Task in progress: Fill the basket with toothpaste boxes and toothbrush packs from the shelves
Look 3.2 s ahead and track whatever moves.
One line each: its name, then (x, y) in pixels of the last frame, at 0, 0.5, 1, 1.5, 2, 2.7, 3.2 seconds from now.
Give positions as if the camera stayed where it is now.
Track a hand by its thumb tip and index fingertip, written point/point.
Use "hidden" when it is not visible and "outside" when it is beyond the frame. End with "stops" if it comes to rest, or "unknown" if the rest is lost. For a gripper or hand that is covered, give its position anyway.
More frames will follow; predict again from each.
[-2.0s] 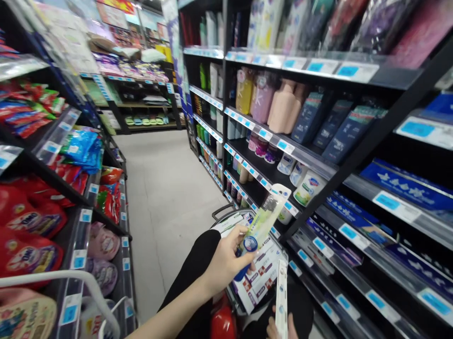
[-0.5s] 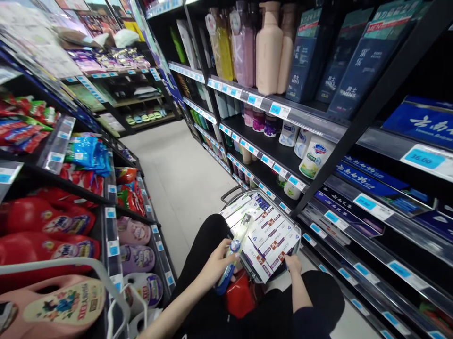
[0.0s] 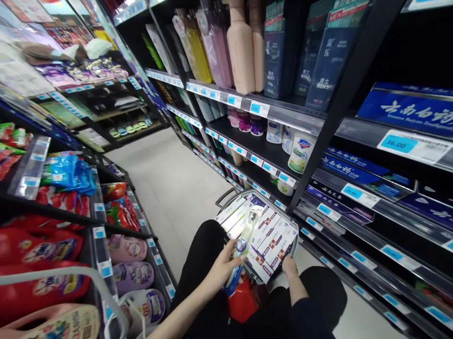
green and blue toothbrush pack: (243, 243) (234, 246) (265, 257) (274, 260) (281, 250) (287, 241) (284, 243)
left hand: (247, 255)/(243, 244) (234, 243)/(248, 243) (258, 264)/(262, 265) (264, 287)/(269, 260) (211, 254)/(209, 238) stops

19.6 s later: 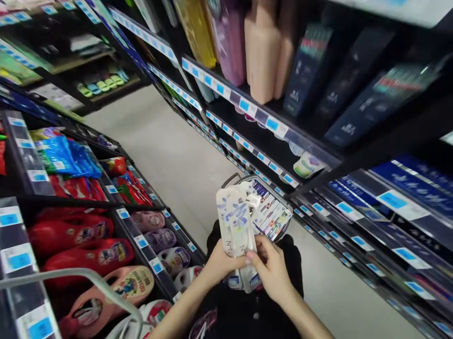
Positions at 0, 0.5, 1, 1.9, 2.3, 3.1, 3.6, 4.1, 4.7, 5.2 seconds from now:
bunch of toothbrush packs: (237, 234) (253, 263) (236, 268) (221, 248) (220, 248) (220, 248) (235, 253) (254, 259) (255, 263) (223, 245)
white toothbrush pack with barcode: hidden hidden outside (279, 239) (273, 221) (275, 222) (274, 233) stops
white toothbrush pack with barcode: hidden hidden hidden hidden hidden hidden hidden hidden (260, 269) (289, 268)
left hand: (252, 258)/(250, 241) (260, 277)/(261, 263) (242, 276)/(243, 261) (223, 253)/(228, 241) (221, 252)/(227, 241) (222, 252)/(227, 241) (238, 259)/(240, 251) (261, 267)/(261, 253) (260, 265)/(264, 263) (225, 239)/(229, 236)
right hand: (248, 251)/(246, 242) (265, 267)/(261, 261) (296, 305)/(290, 300) unknown

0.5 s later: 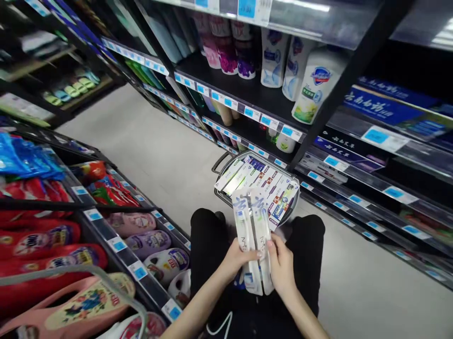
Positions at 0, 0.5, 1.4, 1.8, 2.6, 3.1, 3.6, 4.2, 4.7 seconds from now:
bunch of toothbrush packs: (251, 241) (229, 254) (211, 235) (209, 235) (209, 235) (228, 238) (252, 235) (253, 240) (212, 229)
white toothbrush pack with barcode: hidden outside (285, 210) (276, 194) (277, 194) (277, 198) stops
white toothbrush pack with barcode: hidden hidden hidden hidden hidden hidden hidden (262, 247) (305, 239)
left hand: (263, 258)/(264, 241) (237, 262)/(238, 243) (213, 240)/(220, 226) (210, 239)/(219, 225) (211, 239)/(220, 226) (233, 243)/(236, 235) (263, 244)/(262, 226) (260, 239)/(266, 237) (213, 221)/(220, 218)
right hand: (269, 244)/(264, 238) (325, 291)/(315, 285) unknown

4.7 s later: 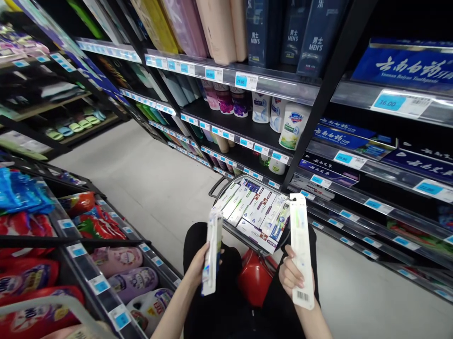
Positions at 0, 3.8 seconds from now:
white toothbrush pack with barcode: (301, 250) (272, 212)
right hand: (294, 255)/(294, 260) (263, 225)/(262, 216)

